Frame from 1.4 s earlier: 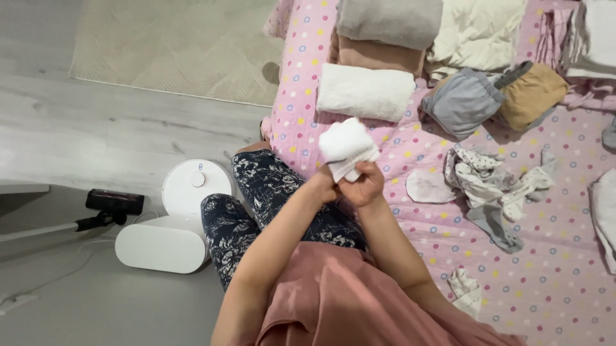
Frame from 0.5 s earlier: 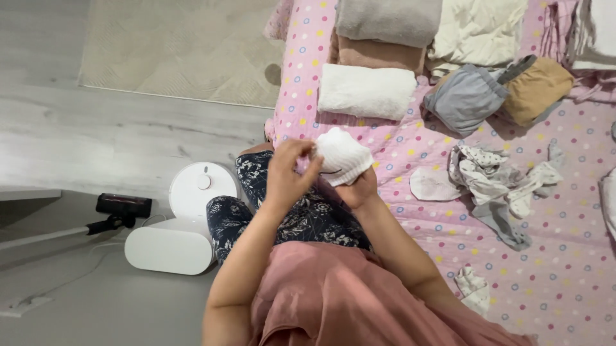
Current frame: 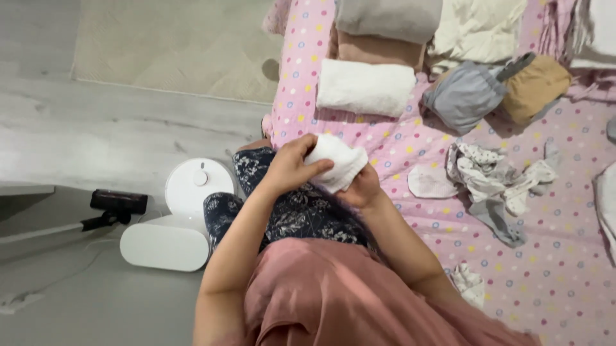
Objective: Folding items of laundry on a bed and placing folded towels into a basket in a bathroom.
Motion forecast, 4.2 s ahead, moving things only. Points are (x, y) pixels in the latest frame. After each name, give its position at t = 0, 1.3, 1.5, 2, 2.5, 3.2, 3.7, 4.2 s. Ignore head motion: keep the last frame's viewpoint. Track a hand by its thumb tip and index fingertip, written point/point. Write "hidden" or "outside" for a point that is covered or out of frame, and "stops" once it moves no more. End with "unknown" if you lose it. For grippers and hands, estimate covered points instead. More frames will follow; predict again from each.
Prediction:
white socks with black logo: (337, 161) (321, 146) (318, 138) (329, 147) (323, 144) (342, 148) (340, 148) (357, 138)
left hand: (333, 166)/(322, 148) (305, 131)/(303, 135) (302, 129)/(298, 133) (331, 146)/(325, 135) (311, 140)/(315, 135) (336, 137)/(331, 141) (321, 133)/(329, 138) (342, 124)/(342, 124)
right hand: (358, 148)/(327, 143) (354, 141)/(360, 127) (348, 136)/(349, 131) (350, 120)/(349, 125) (329, 151)/(337, 135) (354, 129)/(347, 133) (352, 130)/(346, 129) (359, 144)/(372, 131)

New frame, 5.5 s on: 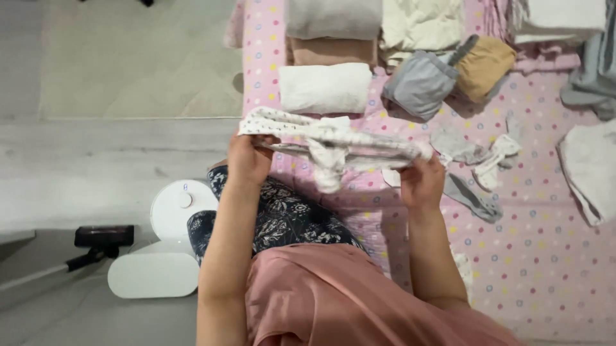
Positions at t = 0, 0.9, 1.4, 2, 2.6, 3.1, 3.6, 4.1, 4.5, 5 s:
white dotted underwear: (332, 149) (340, 170) (404, 176) (387, 162) (377, 185) (403, 156) (416, 200) (455, 140) (392, 183) (391, 182)
left hand: (256, 125)/(259, 121) (265, 167)/(257, 140) (332, 140)/(337, 126) (358, 207)/(354, 199) (320, 127)/(330, 129) (281, 141)/(274, 137) (322, 174)/(326, 163) (358, 150)/(375, 130) (344, 208)/(346, 196) (389, 144)/(391, 143)
right hand: (418, 156)/(415, 145) (429, 178)/(445, 134) (485, 168)/(492, 165) (431, 176)/(425, 168) (467, 205)/(467, 192) (529, 174)/(531, 160) (531, 204)/(538, 190) (560, 178)/(554, 164) (428, 227)/(434, 218) (409, 127)/(405, 127)

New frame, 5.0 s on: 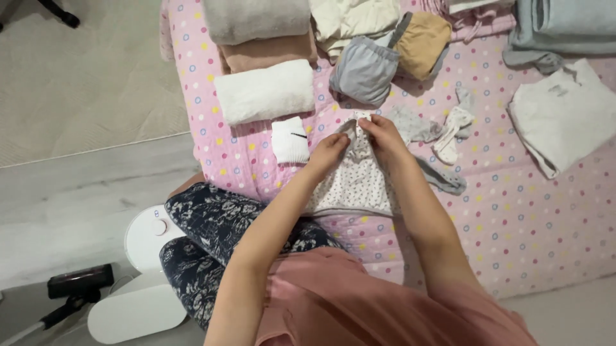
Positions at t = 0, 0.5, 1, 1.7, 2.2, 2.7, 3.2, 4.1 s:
white dotted underwear: (355, 178) (355, 174) (347, 165) (352, 187) (370, 183) (348, 181) (348, 182) (374, 184)
left hand: (346, 139)/(349, 138) (345, 111)/(346, 119) (357, 185)/(363, 167) (304, 201)/(292, 201) (364, 209)/(357, 174) (337, 213)/(343, 183) (327, 202)/(340, 191) (348, 214)/(355, 183)
right hand: (361, 120)/(358, 120) (366, 123)/(369, 119) (350, 123)/(353, 112) (338, 217)/(332, 189) (399, 196)/(407, 187) (343, 212)/(350, 200) (367, 216)/(341, 195) (422, 191)/(411, 173)

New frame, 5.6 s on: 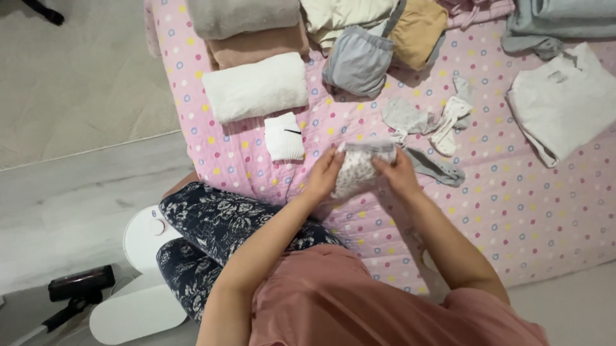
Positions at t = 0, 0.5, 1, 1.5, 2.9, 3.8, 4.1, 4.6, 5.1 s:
white dotted underwear: (362, 167) (419, 15) (420, 12) (411, 41) stops
pale gray pair of socks: (408, 117) (408, 117) (408, 117) (408, 117) (355, 172) (331, 178) (330, 176) (327, 179) (311, 185)
left hand: (345, 156)/(346, 158) (326, 162)/(331, 166) (324, 167)/(328, 166) (345, 162)/(340, 163) (342, 197)/(322, 146) (302, 175)/(300, 173) (313, 181)/(297, 170) (333, 190)/(325, 170) (300, 185)/(289, 157)
right hand: (375, 162)/(377, 147) outside (445, 27)/outside (444, 139)/(446, 130) (386, 174)/(381, 158) (354, 177)/(356, 174) (350, 175)/(363, 169) (331, 180)/(335, 158) (318, 188)/(314, 184)

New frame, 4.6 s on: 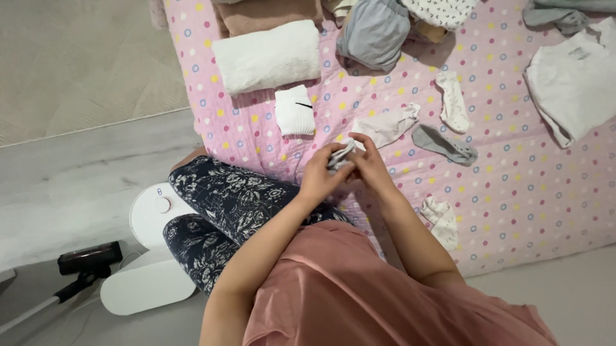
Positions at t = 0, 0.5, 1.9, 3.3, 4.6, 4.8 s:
pale gray pair of socks: (343, 156) (328, 160) (309, 172) (298, 151) (349, 101) (349, 101)
left hand: (350, 166)/(342, 146) (318, 159)/(309, 129) (308, 131)/(314, 136) (296, 144)/(287, 137) (375, 150)/(374, 128) (377, 146)/(371, 119)
right hand: (347, 157)/(351, 135) (334, 164)/(329, 161) (320, 177)/(306, 163) (313, 145)/(316, 138) (445, 43)/(448, 44) (519, 19)/(522, 20)

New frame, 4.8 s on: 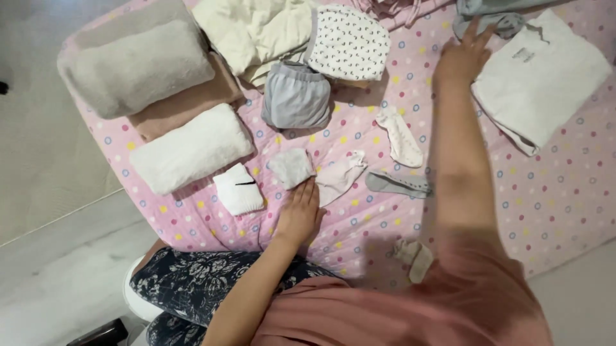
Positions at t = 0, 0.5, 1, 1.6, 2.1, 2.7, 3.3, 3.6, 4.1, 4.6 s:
gray sock with dark dots: (491, 26) (433, 106) (290, 234) (279, 269) (290, 253) (288, 247) (294, 253) (275, 278) stops
gray sock with dark dots: (398, 185) (398, 185) (398, 185) (398, 185) (398, 185) (398, 185) (398, 185) (371, 182) (307, 254) (307, 232)
left hand: (326, 211)/(315, 184) (326, 219)/(315, 192) (256, 235)/(262, 209) (244, 260)/(238, 244) (254, 244)/(254, 235) (278, 243)/(270, 243) (277, 251)/(277, 233) (273, 259)/(272, 253) (290, 279)/(295, 259) (282, 250)/(281, 240)
right hand: (448, 42)/(453, 41) (468, 104)/(472, 107) (311, 236)/(312, 223) (327, 257)/(328, 252) (331, 233)/(324, 221) (314, 223)/(319, 210) (325, 216)/(332, 206) (373, 193)/(382, 197) (321, 260)/(312, 244) (316, 232)/(317, 221)

